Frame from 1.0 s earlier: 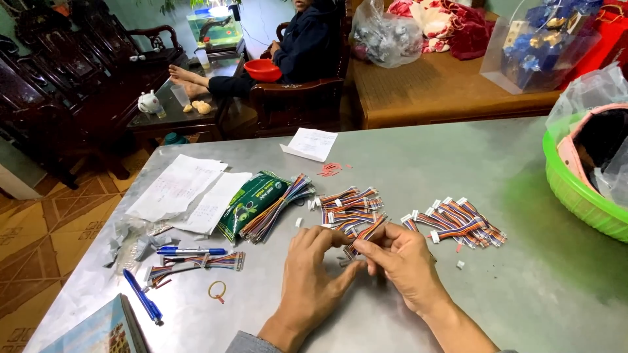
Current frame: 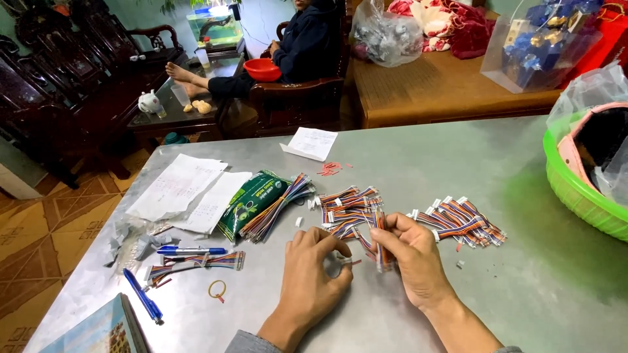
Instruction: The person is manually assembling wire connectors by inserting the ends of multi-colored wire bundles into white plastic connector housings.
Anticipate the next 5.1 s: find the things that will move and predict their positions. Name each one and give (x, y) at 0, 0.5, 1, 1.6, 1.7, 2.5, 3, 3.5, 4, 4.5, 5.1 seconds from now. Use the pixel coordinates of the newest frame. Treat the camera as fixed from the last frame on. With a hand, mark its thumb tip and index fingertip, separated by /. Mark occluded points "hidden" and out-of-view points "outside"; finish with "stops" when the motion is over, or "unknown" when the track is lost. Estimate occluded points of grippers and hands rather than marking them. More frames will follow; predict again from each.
multi-colored wire bundle: (380, 241) (378, 235) (370, 238) (365, 241) (365, 241) (361, 243) (360, 242) (369, 238) (371, 239) (370, 240) (359, 240)
white plastic connector housing: (344, 260) (347, 262) (348, 246) (341, 240) (342, 240) (347, 245) (350, 245) (353, 251) (349, 246) stops
left hand: (346, 267)/(348, 257) (355, 265)/(349, 262) (348, 249)/(349, 248) (340, 239)/(341, 236) (342, 240)/(343, 236) (346, 242)/(352, 238) (349, 242)/(351, 246) (351, 244)/(352, 248) (349, 252)/(356, 238) stops
right hand: (372, 229)/(376, 234) (368, 236)/(368, 238) (358, 245)/(358, 245) (356, 250)/(353, 249) (355, 251)/(354, 251) (351, 253)/(355, 252) (353, 250)/(360, 254) (359, 248)/(363, 248) (360, 254)/(368, 252) (358, 254)/(366, 253) (355, 250)/(362, 253)

